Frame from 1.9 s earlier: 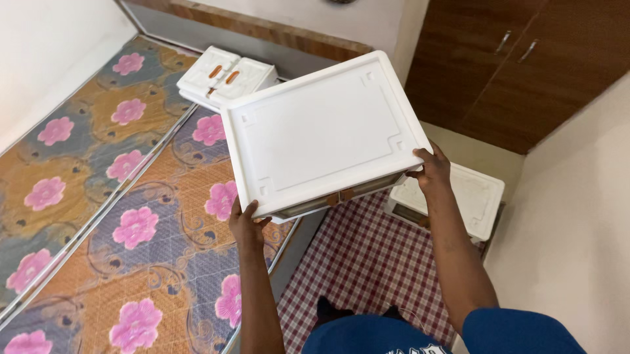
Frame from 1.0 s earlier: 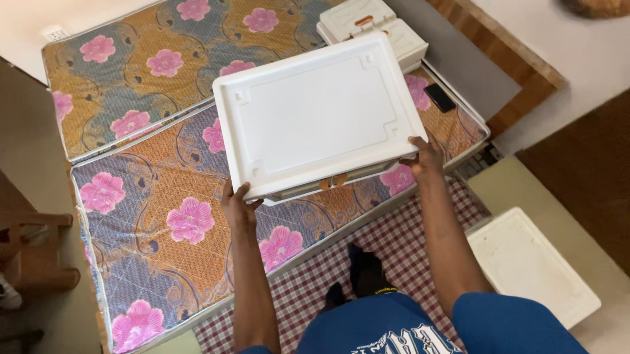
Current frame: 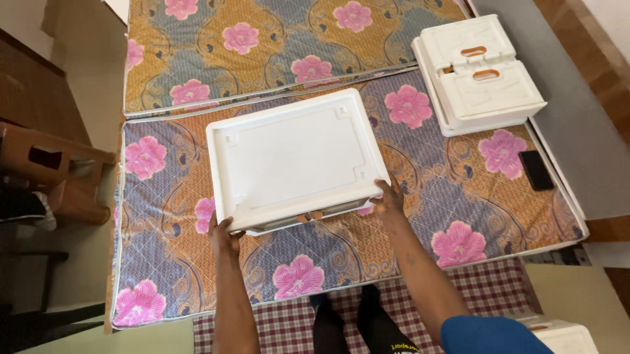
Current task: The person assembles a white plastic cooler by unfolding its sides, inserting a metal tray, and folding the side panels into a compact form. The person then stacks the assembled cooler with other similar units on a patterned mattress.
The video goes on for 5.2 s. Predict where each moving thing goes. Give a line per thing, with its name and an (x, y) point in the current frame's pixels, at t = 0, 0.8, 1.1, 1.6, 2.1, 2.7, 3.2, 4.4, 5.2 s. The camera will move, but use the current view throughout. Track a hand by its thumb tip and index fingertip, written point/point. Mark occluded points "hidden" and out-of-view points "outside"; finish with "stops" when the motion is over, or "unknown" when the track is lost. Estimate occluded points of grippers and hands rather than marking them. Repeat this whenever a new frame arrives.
left hand: (230, 220)/(219, 206) (244, 212)/(222, 207) (285, 212)/(282, 200) (289, 211)/(291, 198) (287, 213)/(291, 200) (284, 209)/(285, 198) (266, 203)/(266, 207) (251, 214)/(244, 209) (243, 218)/(237, 213)
right hand: (377, 183)/(383, 170) (364, 187)/(374, 180) (348, 200)/(354, 194) (324, 223)/(326, 207) (320, 216)/(322, 209) (327, 194)/(327, 197) (322, 191)/(324, 196) (377, 185)/(378, 177) (376, 187)/(380, 181)

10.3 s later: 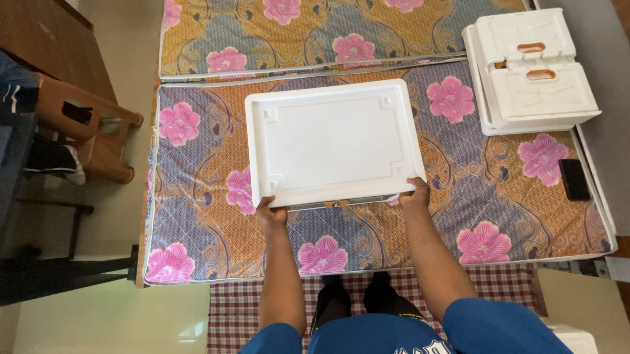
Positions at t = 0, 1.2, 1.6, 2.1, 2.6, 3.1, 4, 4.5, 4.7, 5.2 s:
white plastic lid: (333, 142) (334, 141) (334, 140) (337, 142) (337, 144) (334, 142) (333, 138) (334, 144) (337, 139) (344, 135)
white foldable box with brown-handled doors: (336, 204) (334, 205) (317, 212) (312, 212) (309, 211) (303, 210) (326, 215) stops
left hand: (273, 198)/(266, 188) (269, 187)/(265, 179) (251, 193)/(261, 178) (250, 191)/(262, 175) (264, 194)/(268, 176) (262, 192)/(266, 175) (259, 193)/(263, 176) (259, 192)/(264, 176) (261, 194)/(266, 178) (284, 186)/(279, 175)
right hand: (410, 178)/(414, 171) (409, 173)/(414, 167) (355, 176)/(356, 174) (342, 179)/(344, 179) (343, 183)/(347, 181) (342, 179)/(346, 179) (400, 177)/(407, 169) (401, 177)/(407, 168) (405, 173)/(409, 163) (413, 174)/(417, 163)

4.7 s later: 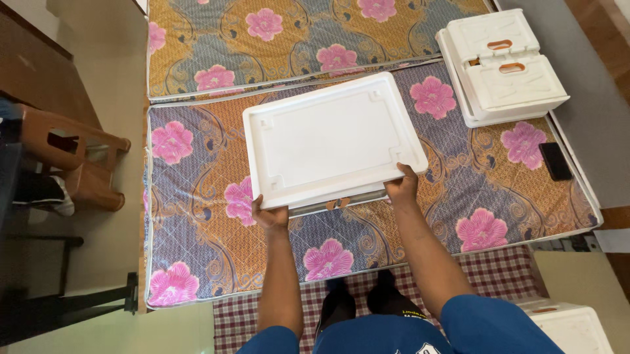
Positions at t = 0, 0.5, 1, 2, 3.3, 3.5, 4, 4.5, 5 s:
white plastic lid: (330, 139) (338, 134) (330, 119) (385, 111) (554, 122) (569, 122) (568, 80) (583, 59) (617, 29)
left hand: (261, 198)/(264, 183) (284, 188)/(277, 178) (314, 175)/(303, 162) (370, 175)/(353, 156) (522, 209)/(499, 182) (526, 211)/(499, 178) (505, 166)/(479, 135) (511, 140)/(495, 130) (548, 111)/(527, 100)
right hand: (399, 165)/(401, 156) (407, 164)/(409, 155) (415, 162)/(414, 151) (461, 190)/(456, 178) (562, 196)/(546, 180) (559, 194)/(549, 180) (574, 159)/(567, 149) (571, 139)/(564, 126) (620, 103)/(603, 93)

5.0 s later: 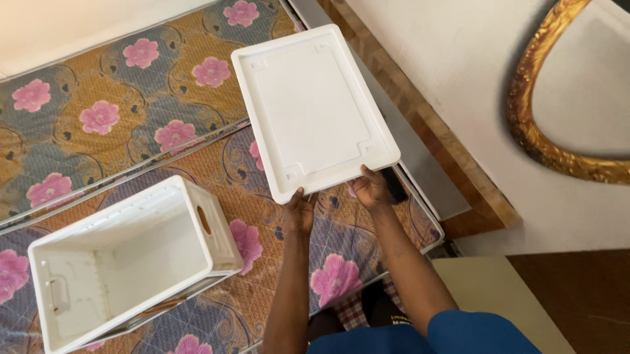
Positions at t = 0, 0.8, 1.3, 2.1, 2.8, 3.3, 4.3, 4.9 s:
white plastic lid: (313, 111) (312, 94) (315, 108) (317, 117) stops
left hand: (303, 189)/(293, 176) (310, 164)/(302, 158) (312, 165)/(304, 160) (312, 168)/(308, 168) (298, 167)/(308, 164) (276, 175)/(283, 158) outside outside
right hand: (363, 167)/(359, 153) (363, 139)/(360, 132) (358, 144)/(356, 140) (360, 145)/(355, 145) (368, 139)/(359, 143) (381, 111)/(368, 109) (245, 275)/(240, 241) (138, 353)/(151, 306)

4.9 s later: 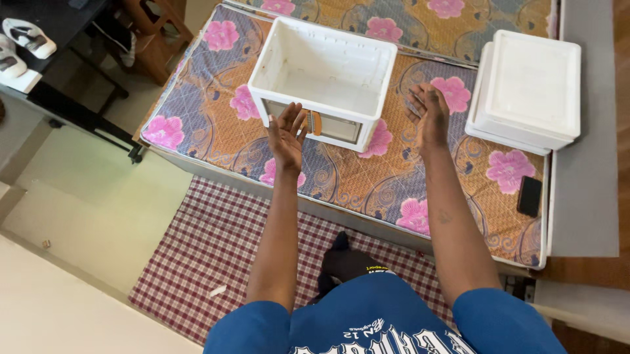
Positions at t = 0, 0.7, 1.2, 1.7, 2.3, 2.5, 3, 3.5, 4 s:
white foldable box with brown-handled doors: (323, 82) (323, 82) (323, 82) (323, 82) (323, 82) (330, 85) (330, 88) stops
left hand: (270, 119)/(291, 104) (249, 78)/(268, 70) (248, 67)/(269, 68) (269, 83)/(289, 90) (292, 102)/(304, 111) (295, 104)/(303, 117) (306, 109)/(309, 118) (306, 112)/(308, 118) (300, 108)/(303, 115)
right hand: (431, 89)/(422, 83) (374, 50)/(372, 54) (361, 65)/(356, 70) (363, 103)/(357, 103) (355, 121)/(353, 123) (352, 121)/(351, 125) (347, 118)/(349, 126) (345, 120)/(346, 126) (350, 115)/(353, 123)

